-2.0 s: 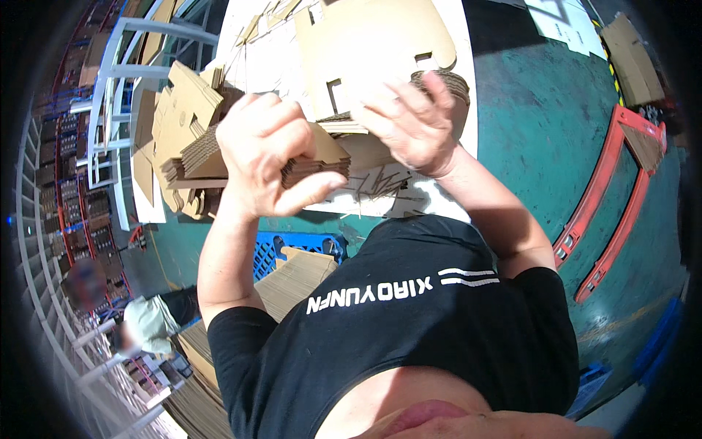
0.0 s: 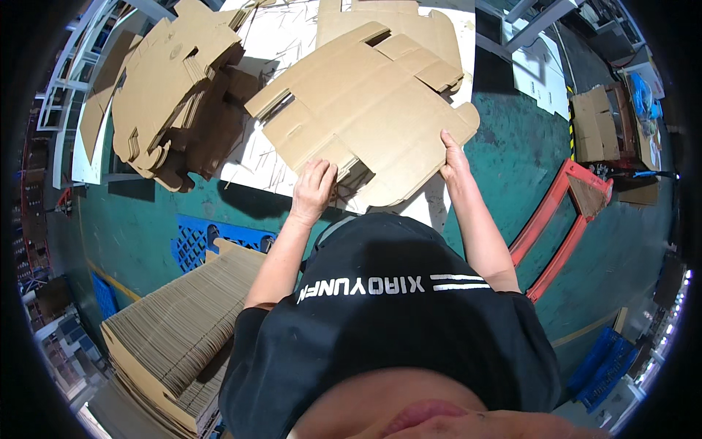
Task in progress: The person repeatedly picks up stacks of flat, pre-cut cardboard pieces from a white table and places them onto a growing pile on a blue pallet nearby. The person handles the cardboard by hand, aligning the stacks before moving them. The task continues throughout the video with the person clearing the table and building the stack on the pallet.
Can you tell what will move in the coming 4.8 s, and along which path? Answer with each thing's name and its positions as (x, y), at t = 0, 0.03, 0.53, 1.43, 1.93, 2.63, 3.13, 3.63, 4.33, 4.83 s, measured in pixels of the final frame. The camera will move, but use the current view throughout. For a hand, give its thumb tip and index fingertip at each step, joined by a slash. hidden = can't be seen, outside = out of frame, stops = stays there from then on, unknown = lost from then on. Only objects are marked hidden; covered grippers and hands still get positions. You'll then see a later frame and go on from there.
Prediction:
stack of die-cut cardboard sheets: (362, 115) (359, 114) (344, 97) (403, 136) (393, 131) (369, 143) (386, 135) (357, 136) (373, 123) (396, 143)
left hand: (331, 179)/(335, 163) (330, 179)/(333, 162) (323, 134)/(331, 120) (456, 156)/(523, 130) (483, 124)/(500, 72) (467, 116)/(489, 69) (469, 119)/(489, 68) (503, 112)/(508, 68) (316, 195)/(296, 149) (373, 139)/(368, 100)
right hand: (441, 128)/(436, 127) (441, 127)/(435, 127) (454, 134)/(441, 131) (462, 187)/(442, 184) (461, 201)/(489, 191) (425, 155)/(422, 147) (462, 135)/(458, 105) (349, 103)/(344, 74) (344, 94)/(376, 54) (356, 97)/(392, 72)

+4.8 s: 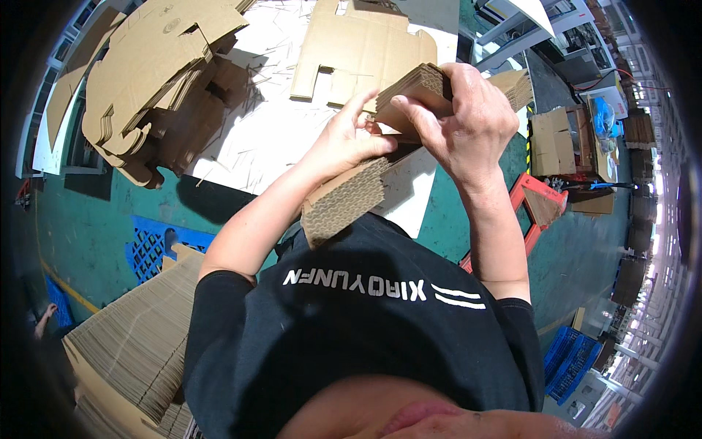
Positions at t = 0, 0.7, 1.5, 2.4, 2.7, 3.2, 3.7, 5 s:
stack of die-cut cardboard sheets: (408, 148) (400, 135) outside (166, 42) stops
stack of die-cut cardboard sheets: (360, 53) (360, 53) (360, 53) (360, 53) (369, 49) (379, 57) (405, 66) (401, 150)
left hand: (388, 143)/(381, 106) (206, 157)/(149, 145) (209, 181)/(203, 172) (308, 109)/(294, 100) (313, 85)/(294, 79) (310, 91)/(302, 96) (306, 111)/(296, 86) (273, 137)/(261, 107)
right hand: (403, 100)/(443, 85) (405, 90)/(444, 77) outside (432, 122)/(435, 119) (429, 100)/(433, 99) (434, 102)/(435, 104) (468, 154)/(477, 138) (475, 191)/(485, 173)

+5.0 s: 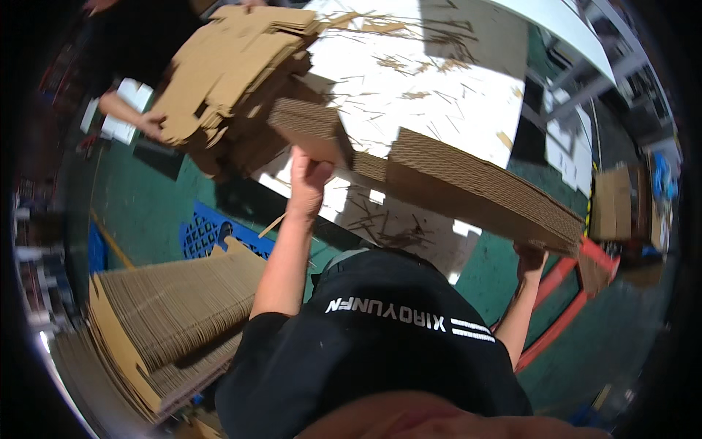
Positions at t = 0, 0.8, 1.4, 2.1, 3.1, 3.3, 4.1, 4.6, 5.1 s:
stack of die-cut cardboard sheets: (433, 192) (506, 182) (507, 201) (501, 197) (374, 166) (389, 169) (394, 177) (393, 178) (380, 199)
left hand: (328, 161)/(321, 133) (501, 182)/(514, 132) (464, 204)/(505, 172) (454, 222)/(466, 209) (498, 251)/(515, 245) (333, 129)/(274, 98) (373, 155)/(375, 144) (429, 203)/(428, 179) (350, 244)/(356, 232)
right hand: (519, 245)/(532, 228) (507, 231)/(528, 223) (491, 247)/(513, 240) (499, 252)/(506, 203) (391, 147)/(361, 87) (433, 142)/(388, 90) (431, 183)/(454, 185) (437, 162)/(456, 170) (441, 186)/(459, 194)

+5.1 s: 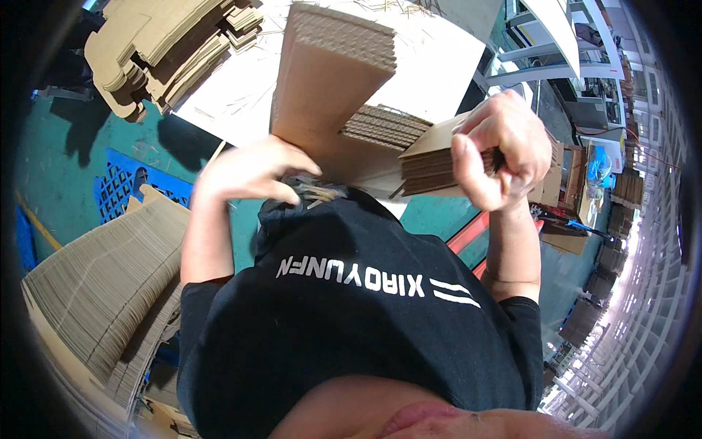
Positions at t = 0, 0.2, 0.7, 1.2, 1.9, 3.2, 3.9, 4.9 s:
stack of die-cut cardboard sheets: (395, 143) (394, 164) (420, 164) (441, 135) (457, 103) (445, 78) (452, 111) (467, 99)
left hand: (301, 190)/(308, 175) (192, 114)/(216, 92) (315, 17)/(314, 5) (420, 128)/(412, 126) (379, 176)/(394, 113) (374, 133)/(366, 80) (433, 78)/(438, 91) (415, 71)/(424, 71)
right hand: (456, 137)/(478, 151) (443, 178)/(473, 190) (467, 149)/(483, 169) (473, 19)/(496, 40) (530, 36)/(546, 42) (461, 25)/(503, 23) (478, 80)/(519, 75) (468, 61)/(507, 56)

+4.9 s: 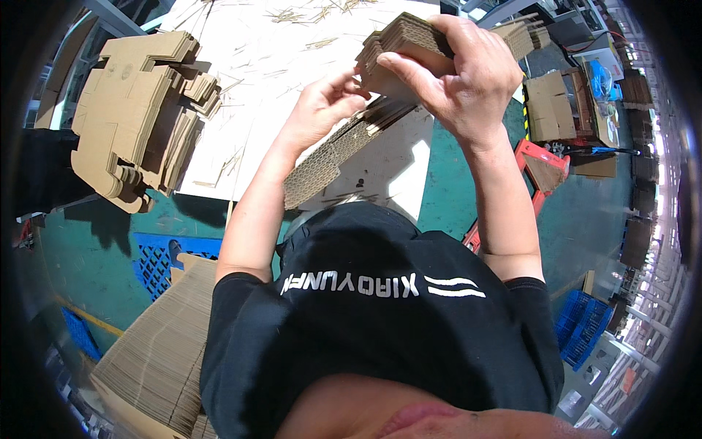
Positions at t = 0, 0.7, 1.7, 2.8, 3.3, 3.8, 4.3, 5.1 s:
stack of die-cut cardboard sheets: (404, 101) (380, 82) (398, 92) (413, 105) (366, 52) (361, 48) (399, 100) (396, 121)
left hand: (358, 83)/(369, 77) (294, 114)/(279, 92) (345, 108)/(342, 107) (340, 197)/(339, 172) (289, 167)/(264, 145) (226, 45)/(215, 2) (318, 65)/(351, 6) (382, 72)/(367, 15)
right hand: (388, 59)/(427, 31) (351, 34)/(395, 14) (347, 38)/(391, 17) (374, 38)/(418, 17) (575, 16)/(568, 9) (432, 122)/(417, 117) (449, 151)/(466, 120) (443, 197)/(430, 165)

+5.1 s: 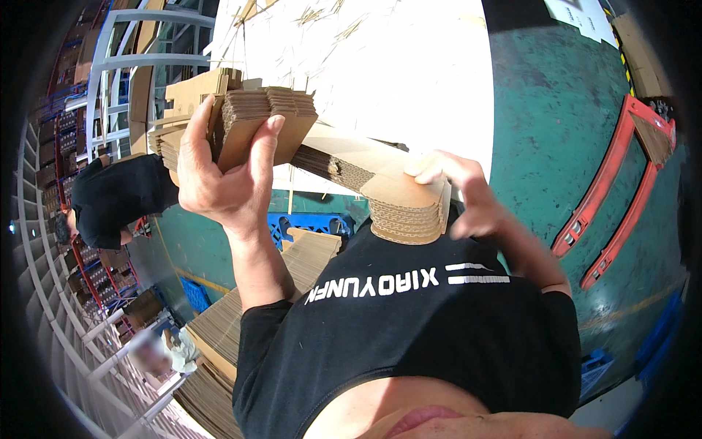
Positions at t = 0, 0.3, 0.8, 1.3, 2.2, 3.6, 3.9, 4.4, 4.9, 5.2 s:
stack of die-cut cardboard sheets: (307, 154) (300, 152) (299, 153) (302, 153) (298, 147) (276, 149) (281, 144) (278, 147) (290, 130) (295, 128)
left hand: (277, 114)/(213, 100) (288, 112)/(229, 92) (305, 113)/(246, 91) (319, 123)/(261, 93) (304, 135)/(242, 107) (329, 186)/(330, 176) (360, 236)/(352, 230) (339, 177)/(336, 177) (266, 182)/(242, 166) (374, 162)/(377, 141)
right hand: (420, 209)/(417, 166) (338, 189)/(359, 144) (351, 164)/(363, 151) (361, 156)/(355, 151) (345, 89)/(335, 105) (311, 144)/(306, 123) (316, 135)/(314, 113) (320, 139)/(316, 116) (358, 107)/(340, 83) (366, 103)/(351, 74)

